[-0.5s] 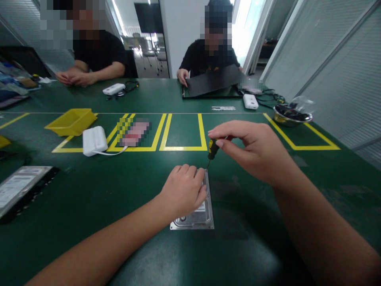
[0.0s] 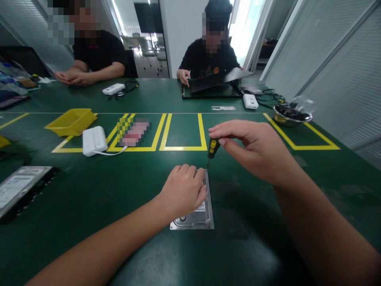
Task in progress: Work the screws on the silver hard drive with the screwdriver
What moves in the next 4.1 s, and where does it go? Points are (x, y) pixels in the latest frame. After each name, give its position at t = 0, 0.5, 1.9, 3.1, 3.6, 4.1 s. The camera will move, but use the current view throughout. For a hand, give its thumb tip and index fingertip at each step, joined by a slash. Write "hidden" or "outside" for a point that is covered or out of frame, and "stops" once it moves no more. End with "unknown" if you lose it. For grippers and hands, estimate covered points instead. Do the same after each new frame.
right hand: (225, 140)/(210, 139) (208, 143)/(214, 140) (227, 139)/(208, 137) (218, 140)/(209, 136) (227, 140)/(208, 137) (220, 141)/(210, 137)

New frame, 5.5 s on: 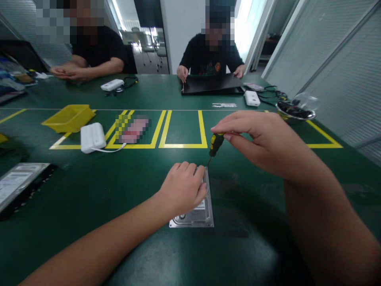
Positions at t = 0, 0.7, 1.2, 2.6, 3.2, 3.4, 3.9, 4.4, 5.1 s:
right hand: (231, 135)/(211, 133) (208, 137)/(218, 138) (209, 136)/(221, 137) (224, 136)/(212, 134) (218, 135)/(214, 135) (225, 136)/(210, 133) (218, 140)/(214, 138) (208, 137)/(224, 139) (207, 135)/(223, 140)

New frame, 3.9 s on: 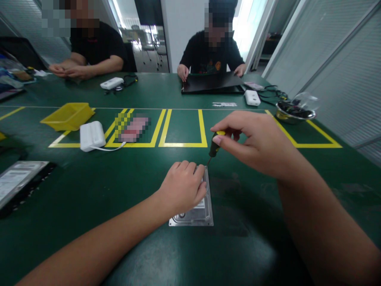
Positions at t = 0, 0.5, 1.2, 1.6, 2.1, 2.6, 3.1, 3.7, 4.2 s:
black and yellow screwdriver: (214, 146) (213, 148) (211, 148) (249, 158) (242, 159) (248, 162) (253, 163) (254, 161) (257, 168)
right hand: (218, 139)/(214, 137) (208, 136)/(224, 138) (207, 134)/(223, 140) (244, 166)/(245, 153) (247, 174)/(238, 166) (248, 177)/(245, 168) (252, 175)/(253, 173) (250, 177)/(253, 168) (211, 237)/(209, 223)

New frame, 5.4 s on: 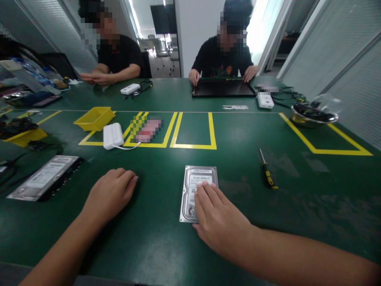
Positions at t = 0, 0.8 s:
left hand: (136, 179)/(133, 180) (76, 179)/(75, 166)

